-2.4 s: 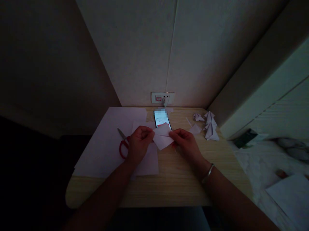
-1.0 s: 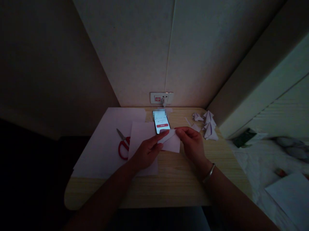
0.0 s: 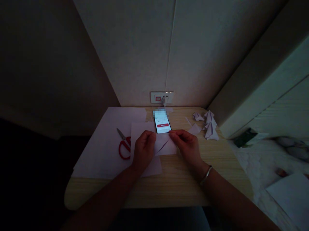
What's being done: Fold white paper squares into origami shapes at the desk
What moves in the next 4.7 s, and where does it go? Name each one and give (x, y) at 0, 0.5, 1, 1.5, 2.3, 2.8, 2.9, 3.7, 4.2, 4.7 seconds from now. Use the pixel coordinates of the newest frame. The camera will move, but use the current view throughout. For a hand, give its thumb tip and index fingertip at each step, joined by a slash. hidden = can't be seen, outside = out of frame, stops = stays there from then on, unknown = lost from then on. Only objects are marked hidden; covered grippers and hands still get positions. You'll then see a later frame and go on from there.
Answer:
folded white paper square: (165, 144) (166, 145) (170, 142) (173, 140) (176, 135) (170, 140) (169, 140) (165, 134) (171, 142) (168, 142)
left hand: (155, 134)/(155, 140) (156, 139)/(156, 134) (162, 141)/(164, 134) (168, 146)/(168, 132) (169, 145)/(165, 134) (172, 149)/(170, 152) (171, 148)/(169, 151) (165, 142)/(163, 146) (168, 145)/(165, 150) (161, 139)/(157, 146)
right hand: (171, 134)/(170, 133) (171, 134)/(170, 133) (173, 133)/(172, 132) (178, 130)/(176, 131) (185, 125)/(183, 128) (179, 130)/(177, 132) (179, 129)/(176, 130) (180, 127)/(177, 126) (170, 135)/(171, 136) (172, 134)/(170, 138)

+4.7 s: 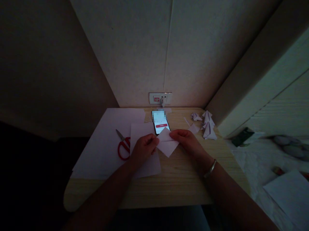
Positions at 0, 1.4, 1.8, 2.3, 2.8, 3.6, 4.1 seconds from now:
folded white paper square: (167, 142) (165, 144) (163, 141) (166, 143) (163, 143) (157, 134) (158, 135)
left hand: (160, 139)/(156, 147) (160, 138)/(155, 145) (157, 136)/(153, 144) (159, 143)/(155, 149) (160, 142)/(156, 146) (160, 139)/(160, 134) (160, 139)/(163, 134)
right hand: (171, 134)/(169, 138) (169, 135)/(171, 139) (167, 138)/(166, 142) (168, 141)/(168, 145) (166, 141)/(164, 143) (168, 136)/(168, 131) (166, 138)/(167, 136)

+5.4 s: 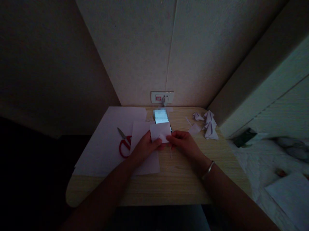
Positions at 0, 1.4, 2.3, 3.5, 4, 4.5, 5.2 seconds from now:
folded white paper square: (161, 133) (163, 130) (157, 133) (162, 130) (157, 140) (158, 138) (160, 143)
left hand: (164, 139)/(162, 134) (163, 137)/(163, 138) (160, 135)/(157, 140) (152, 129)/(149, 130) (151, 129)/(151, 128) (152, 130)/(151, 122) (157, 134)/(159, 131)
right hand: (167, 137)/(169, 141) (167, 135)/(171, 141) (163, 139)/(167, 147) (164, 142)/(160, 148) (168, 141)/(160, 138) (170, 142)/(161, 136) (168, 140)/(167, 140)

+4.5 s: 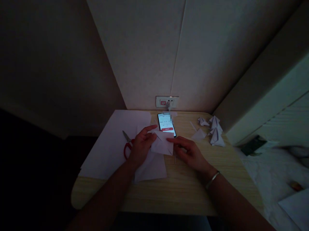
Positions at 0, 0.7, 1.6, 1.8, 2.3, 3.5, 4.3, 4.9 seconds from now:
folded white paper square: (163, 142) (165, 148) (167, 153) (168, 154) (166, 151) (168, 151) (166, 147) (170, 148)
left hand: (157, 135)/(156, 127) (162, 138)/(164, 135) (166, 142)/(169, 138) (167, 143)/(170, 140) (162, 139)/(163, 138) (162, 142)/(164, 141) (157, 138)/(160, 137) (165, 141)/(163, 140)
right hand: (175, 147)/(166, 141) (173, 145)/(172, 145) (170, 145)/(170, 143) (170, 146)/(169, 144) (170, 144)/(170, 144) (173, 143)/(172, 140) (179, 137)/(175, 135) (174, 140)/(174, 142)

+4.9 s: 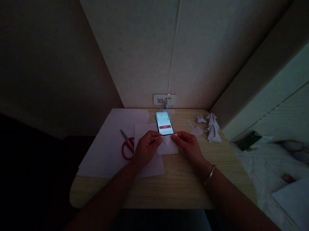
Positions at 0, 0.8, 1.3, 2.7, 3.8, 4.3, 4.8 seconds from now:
folded white paper square: (167, 145) (166, 151) (166, 146) (169, 139) (171, 139) (170, 141) (172, 145)
right hand: (172, 137)/(171, 139) (170, 140)/(171, 143) (170, 138)/(169, 140) (173, 135)/(171, 133) (173, 136)/(174, 138) (171, 137)/(175, 137) (173, 137)/(173, 133)

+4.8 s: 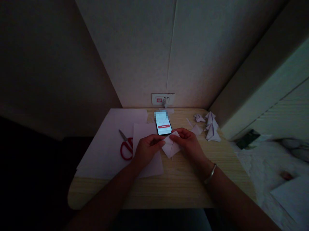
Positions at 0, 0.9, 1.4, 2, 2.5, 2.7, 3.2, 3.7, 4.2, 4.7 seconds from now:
folded white paper square: (170, 145) (171, 144) (170, 146) (174, 144) (169, 148) (165, 149) (162, 149) (161, 144) (162, 136) (164, 133)
left hand: (165, 142)/(165, 139) (165, 141)/(163, 140) (164, 140)/(161, 142) (158, 138)/(158, 144) (166, 144)/(164, 145) (165, 143)/(162, 146) (163, 141)/(161, 144) (158, 134)/(159, 140) (157, 133)/(156, 123) (160, 137)/(158, 126)
right hand: (171, 137)/(172, 133) (175, 133)/(173, 133) (173, 134)/(171, 133) (176, 132)/(175, 132) (169, 137)/(169, 139) (167, 139)/(165, 141) (164, 143)/(169, 149) (169, 138)/(165, 134) (167, 141)/(169, 124) (172, 137)/(170, 130)

